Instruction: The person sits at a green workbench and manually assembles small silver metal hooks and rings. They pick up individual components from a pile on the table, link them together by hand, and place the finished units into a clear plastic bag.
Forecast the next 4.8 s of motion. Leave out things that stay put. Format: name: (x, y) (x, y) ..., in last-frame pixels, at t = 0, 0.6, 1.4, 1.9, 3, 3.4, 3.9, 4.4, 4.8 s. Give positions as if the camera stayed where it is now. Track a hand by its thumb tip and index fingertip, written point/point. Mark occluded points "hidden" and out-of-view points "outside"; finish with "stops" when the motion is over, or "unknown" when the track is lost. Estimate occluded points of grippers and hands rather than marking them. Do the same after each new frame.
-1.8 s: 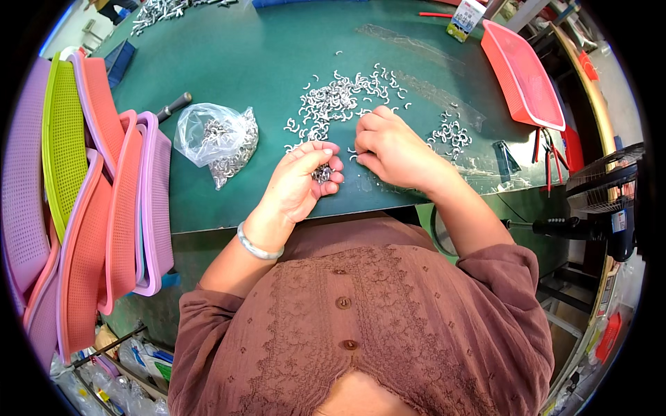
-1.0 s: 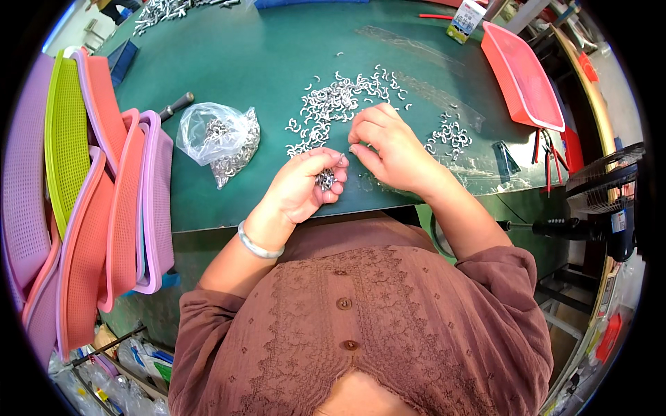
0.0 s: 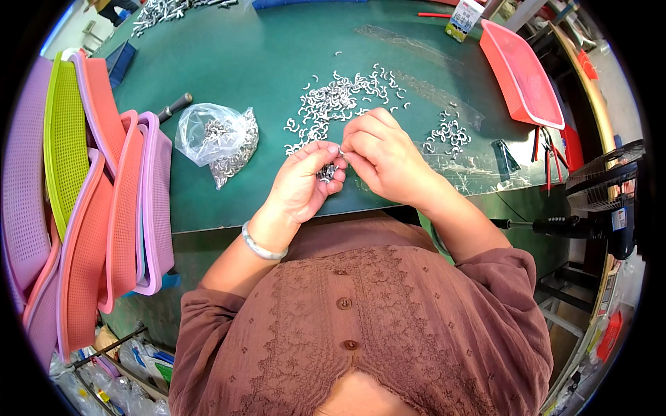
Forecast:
small curved silver hook: hidden (363, 142) (363, 142) (355, 148) (350, 156) hidden hidden hidden hidden
small curved silver hook: hidden hidden hidden hidden hidden hidden (358, 141) (360, 143) (348, 151)
left hand: (330, 145)/(335, 149) (320, 151)/(329, 153) (332, 149)/(335, 154) (340, 149)/(347, 153) (339, 149)/(347, 159) (340, 153)/(345, 162) (335, 152)/(341, 159) (329, 146)/(338, 156) (342, 148)/(347, 154)
right hand: (349, 157)/(350, 153) (375, 149)/(374, 145) (373, 149)/(375, 146) (361, 154)/(362, 150) (358, 155)/(359, 149) (379, 141)/(375, 134) (376, 148)/(374, 146) (365, 143)/(366, 141) (354, 150)/(356, 149)

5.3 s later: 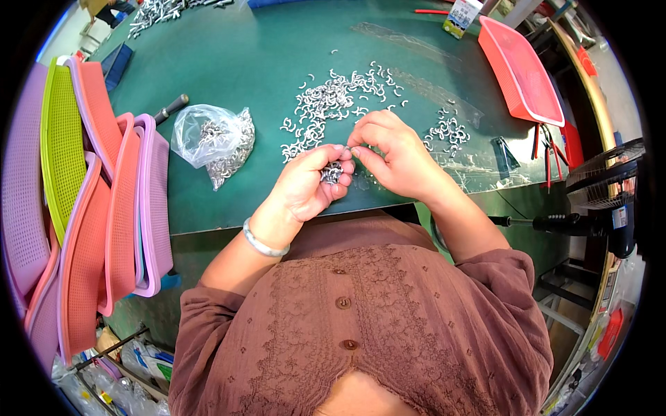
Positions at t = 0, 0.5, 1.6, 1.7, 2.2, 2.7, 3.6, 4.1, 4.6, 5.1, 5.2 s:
handful of small silver hooks: (331, 173) (333, 176) (331, 174) (332, 175) (337, 180) (338, 182) (335, 174) (339, 181) stops
small curved silver hook: hidden hidden (365, 159) (365, 159) (354, 157) (351, 160) hidden hidden hidden hidden hidden
left hand: (335, 146)/(343, 156) (339, 149)/(347, 160) (334, 151)/(342, 156) (338, 150)/(345, 156) (346, 153)/(351, 160) (344, 152)/(350, 161) (340, 149)/(348, 156) (348, 157)/(354, 162) (355, 157)/(361, 161) (350, 155)/(354, 160) (349, 156)/(352, 160)
right hand: (356, 152)/(355, 146) (356, 153)/(353, 150) (369, 154)/(369, 151) (368, 155)/(368, 152) (363, 155)/(362, 149) (360, 163)/(354, 153) (375, 152)/(374, 149) (379, 152)/(375, 151) (365, 151)/(368, 147) (364, 156)/(365, 149) (363, 156)/(361, 150)

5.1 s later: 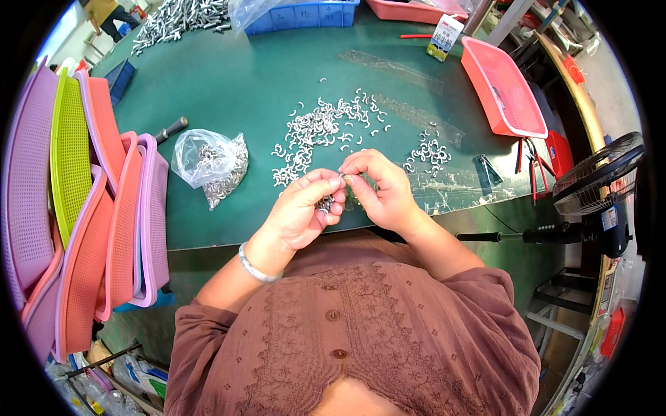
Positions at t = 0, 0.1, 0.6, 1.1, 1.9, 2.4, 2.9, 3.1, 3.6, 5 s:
left hand: (335, 178)/(339, 182) (334, 179)/(337, 183) (331, 177)/(334, 182) (330, 176)/(335, 181) (332, 177)/(335, 180) (333, 179)/(338, 178) (330, 178)/(336, 182) (326, 174)/(333, 178) (317, 173)/(325, 177) (196, 150)/(199, 141)
right hand: (348, 179)/(348, 173) (347, 179)/(346, 174) (346, 182)/(342, 180) (344, 181)/(343, 177) (352, 194)/(348, 178) (350, 191)/(345, 178) (344, 189)/(344, 183) (344, 188)/(344, 180) (351, 189)/(353, 182) (367, 131)/(366, 106)

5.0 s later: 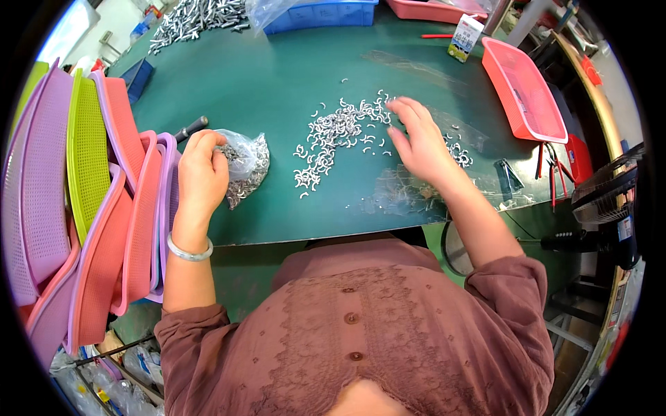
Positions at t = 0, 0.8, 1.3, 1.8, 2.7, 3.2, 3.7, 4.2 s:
large pile of curved silver hooks: (336, 130) (324, 147) (321, 149) (336, 158) stops
left hand: (217, 149)/(220, 141) (221, 141)/(227, 121) (233, 156)/(241, 136) (305, 193)/(314, 177) (312, 197)/(331, 178) (311, 197)/(329, 180) (309, 206)/(328, 191) (311, 213)/(322, 200)
right hand: (389, 132)/(389, 108) (334, 158)/(326, 123) (324, 152)/(315, 121) (376, 129)/(368, 110) (358, 173)/(348, 168) (365, 208)/(361, 203) (357, 202)/(346, 195) (353, 207)/(350, 201)

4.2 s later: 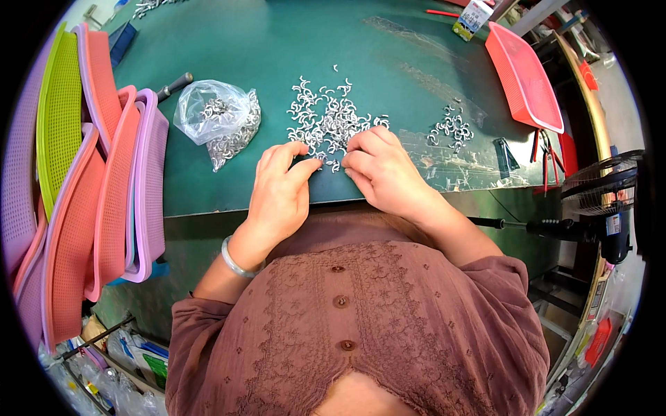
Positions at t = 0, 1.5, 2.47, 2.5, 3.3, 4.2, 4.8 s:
small bunch of silver hooks: hidden hidden (315, 181) (314, 182) (311, 188) (314, 196) (317, 197)
left hand: (303, 176)/(317, 162) (312, 183)/(313, 175) (311, 178)/(324, 177) (309, 178)/(323, 177) (309, 178)/(319, 178) (319, 171)/(326, 182) (325, 171)/(330, 181)
right hand: (350, 171)/(347, 165) (339, 176)/(341, 174) (349, 175)/(345, 170) (349, 176)/(345, 170) (338, 179)/(340, 174) stops

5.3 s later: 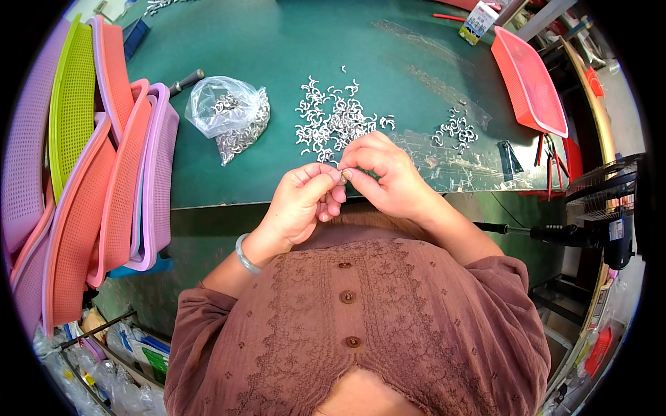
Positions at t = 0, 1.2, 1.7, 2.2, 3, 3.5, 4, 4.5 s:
small bunch of silver hooks: (324, 194) (309, 190) (315, 197) (313, 196) (299, 192) (308, 196) stops
left hand: (334, 171)/(338, 180) (305, 176)/(305, 177) (318, 168)/(324, 183) (317, 171)/(319, 181) (302, 171)/(302, 172) (318, 169)/(323, 177) (307, 165)/(316, 173) (313, 170)/(318, 174)
right hand: (348, 173)/(344, 169) (340, 167)/(338, 163) (334, 177)/(332, 168) (334, 173)/(332, 165) (336, 175)/(335, 170) (332, 170)/(331, 167) (345, 170)/(341, 164) (346, 169)/(342, 164)

